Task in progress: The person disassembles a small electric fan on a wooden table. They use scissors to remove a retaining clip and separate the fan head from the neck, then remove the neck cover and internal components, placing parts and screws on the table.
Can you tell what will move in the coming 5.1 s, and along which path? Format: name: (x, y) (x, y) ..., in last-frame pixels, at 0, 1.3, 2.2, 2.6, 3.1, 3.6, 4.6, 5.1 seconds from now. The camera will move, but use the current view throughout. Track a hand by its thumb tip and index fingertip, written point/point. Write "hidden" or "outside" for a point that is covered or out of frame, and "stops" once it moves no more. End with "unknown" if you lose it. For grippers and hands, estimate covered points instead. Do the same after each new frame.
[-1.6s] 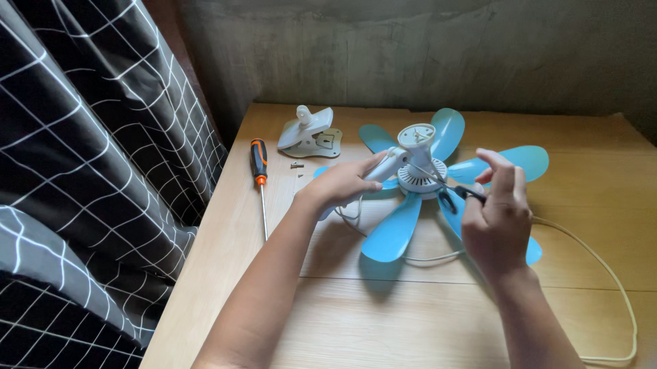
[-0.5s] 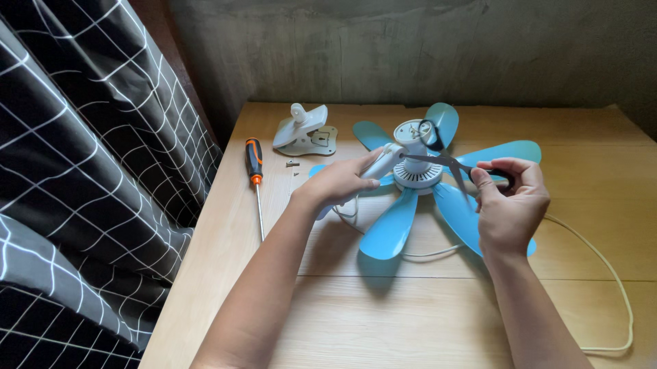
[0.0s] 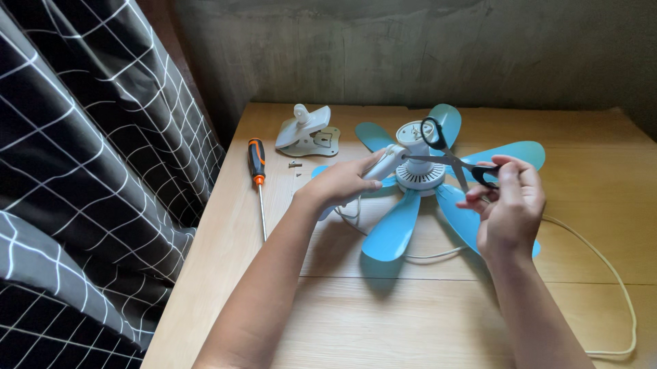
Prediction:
curved white plastic neck half: (372, 167) (370, 168) (369, 166) (368, 168) (368, 168) (369, 168) (365, 179) (365, 177)
curved white plastic neck half: (379, 170) (377, 171) (376, 169) (375, 171) (376, 171) (376, 171) (372, 183) (372, 181)
right hand: (511, 167)/(495, 164) (463, 182)/(458, 167) (485, 186)/(468, 168) (481, 169)/(474, 156) (475, 174)/(494, 157) (485, 174)/(504, 146) (485, 175)/(489, 159) (498, 165)/(512, 149)

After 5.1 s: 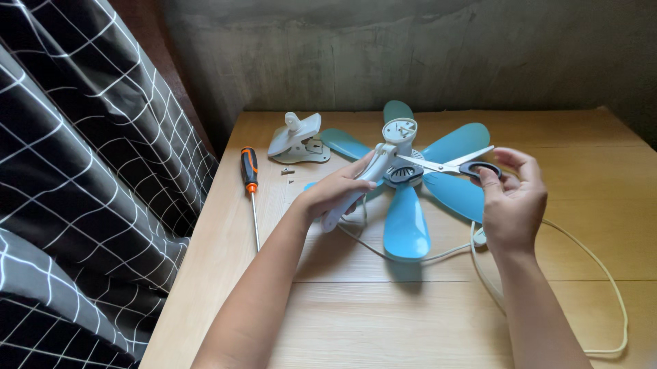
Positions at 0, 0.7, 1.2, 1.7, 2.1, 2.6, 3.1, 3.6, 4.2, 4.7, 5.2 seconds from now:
right hand: (483, 167)/(496, 152) (474, 178)/(471, 171) (490, 178)/(480, 178) (483, 173)/(489, 162) (490, 166)/(488, 153) (479, 182)/(482, 159) (456, 186)/(470, 162) (474, 177)/(473, 164) (483, 165)/(470, 182) (473, 183)/(473, 163) (473, 175)/(469, 177)

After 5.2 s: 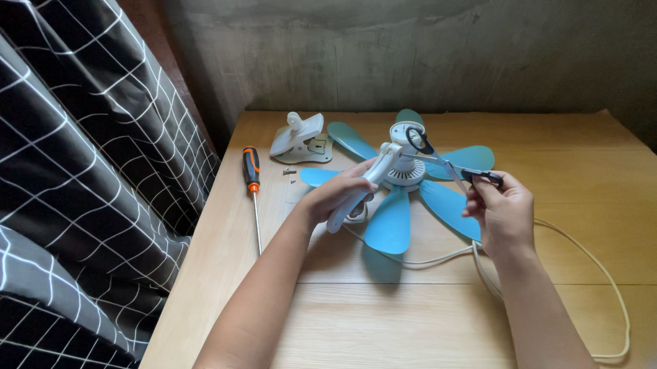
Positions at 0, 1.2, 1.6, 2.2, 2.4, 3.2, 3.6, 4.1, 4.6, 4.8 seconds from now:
black-handled scissors: (445, 162) (446, 159) (435, 170) (439, 171) (443, 171) (437, 165) (435, 171) (450, 172) (478, 171) (490, 173)
curved white plastic neck half: (360, 183) (358, 184) (355, 183) (354, 183) (356, 180) (351, 178) (351, 178) (346, 176) (327, 167) (312, 159)
curved white plastic neck half: (366, 188) (365, 188) (361, 188) (362, 187) (363, 185) (360, 182) (361, 183) (362, 183) (357, 178) (356, 180)
left hand: (372, 188)/(386, 158) (372, 188)/(382, 157) (364, 184)/(382, 158) (365, 180)/(381, 160) (363, 168)/(378, 166) (359, 167)/(371, 172) (359, 167)/(372, 172) (349, 159)/(366, 166) (329, 147)/(348, 157) (312, 139)/(333, 145)
right hand: (477, 176)/(473, 178) (484, 173)/(508, 156) (471, 183)/(469, 172) (487, 169)/(479, 166) (482, 173)/(486, 166) (476, 180)/(494, 150) (461, 194)/(450, 179) (488, 186)/(468, 176) (504, 181)/(492, 172) (510, 176)/(503, 173)

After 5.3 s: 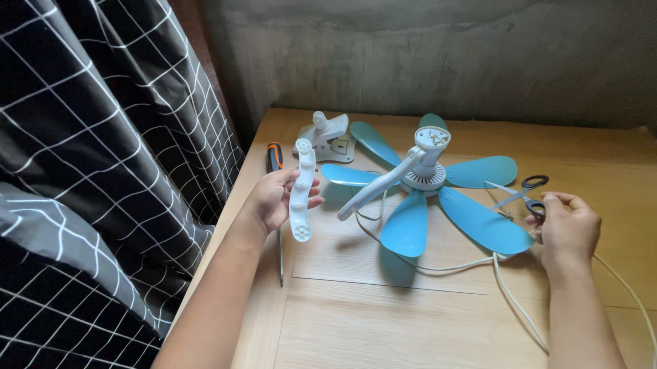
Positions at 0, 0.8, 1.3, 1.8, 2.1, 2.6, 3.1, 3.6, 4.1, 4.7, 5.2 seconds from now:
black-handled scissors: (518, 195) (503, 204) (529, 216) stops
fan head with blue blades: (424, 173) (424, 173) (424, 173) (424, 173) (438, 180) (455, 181) (457, 179) (463, 178) (462, 180) stops
curved white plastic neck half: (303, 189) (294, 209) (307, 228) (313, 216) stops
curved white plastic neck half: (381, 184) (381, 184) (381, 184) (380, 182) (404, 190) (431, 207) (482, 226) (488, 228) (492, 229) (507, 227) (500, 227)
left hand: (297, 171)/(313, 173) (298, 194)/(299, 179) (307, 204)/(303, 194) (349, 194)/(343, 183) (386, 216)/(385, 205) (433, 241)/(418, 228) (445, 199)/(442, 210) (457, 173)/(463, 163) (448, 178)/(464, 168) (442, 175)/(461, 168) (439, 176)/(459, 170)
right hand: (546, 196)/(543, 197) (520, 208)/(532, 205) (432, 205)/(434, 200) (385, 259)/(386, 231) (411, 257)/(410, 233) (461, 189)/(457, 183) (476, 198)/(477, 180) (479, 198)/(481, 181) (481, 198)/(483, 183) (496, 197)/(496, 182) (492, 197)/(480, 182)

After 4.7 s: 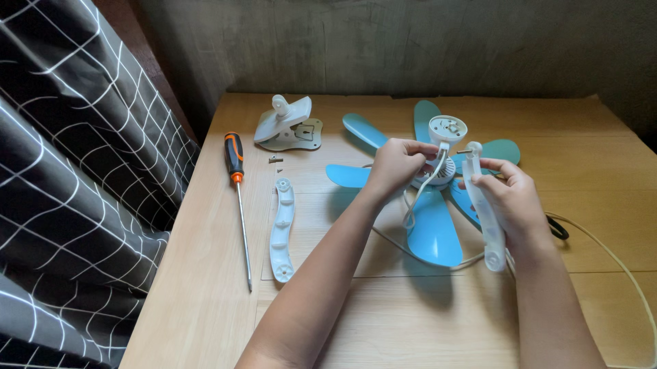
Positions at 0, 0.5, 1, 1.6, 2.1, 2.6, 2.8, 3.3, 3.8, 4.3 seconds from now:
curved white plastic neck half: (485, 207) (478, 209) (463, 209) (424, 219) (373, 250) (368, 258) (367, 261) (362, 260) (351, 262) (358, 277)
long metal bolt: (463, 152) (458, 155) (433, 154) (385, 168) (359, 186) (335, 203) (335, 203) (335, 203) (336, 204) (353, 210)
left hand: (418, 159)/(438, 149) (415, 160)/(435, 151) (414, 155)/(429, 150) (361, 159)/(378, 160) (335, 193)/(342, 188) (337, 201)/(335, 184) (337, 204)/(334, 186) (342, 200)/(339, 186) (335, 208)/(332, 195) (352, 216)/(353, 201)
right hand: (475, 178)/(473, 162) (471, 179)/(458, 163) (450, 185)/(446, 162) (405, 202)/(405, 177) (348, 238)/(358, 209) (347, 240)/(352, 218) (344, 241)/(348, 223) (344, 238)/(350, 221) (378, 232)/(386, 229) (372, 245)/(381, 244)

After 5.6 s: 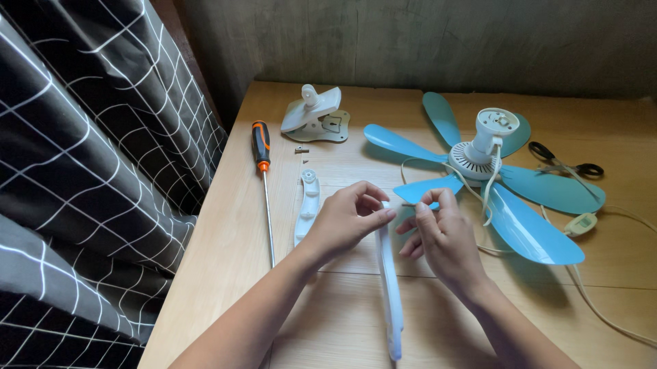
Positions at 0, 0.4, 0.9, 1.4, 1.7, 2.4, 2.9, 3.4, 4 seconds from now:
curved white plastic neck half: (307, 210) (307, 210) (313, 213) (309, 214) (313, 231) (335, 202) (309, 233) (317, 219) (326, 203)
curved white plastic neck half: (390, 279) (397, 281) (397, 282) (397, 282) (397, 282) (397, 282) (390, 278) (364, 245) (388, 214)
long metal bolt: (408, 205) (403, 214) (408, 212) (409, 209) (409, 207) (420, 204) (433, 197) (427, 198) (410, 212)
left hand: (393, 214)/(383, 203) (384, 211)/(365, 203) (321, 196)/(311, 180) (319, 194)/(319, 192) (332, 208)/(328, 198) (350, 203)/(332, 201) (385, 243)/(360, 243) (373, 211)/(349, 185) (389, 201)/(370, 164)
right hand: (422, 203)/(418, 208) (417, 208)/(413, 214) (423, 205)/(415, 211) (422, 203)/(412, 210) (424, 200)/(413, 208) (428, 198)/(414, 204) (440, 193)/(421, 196) (434, 194)/(423, 200) (416, 206)/(404, 214)

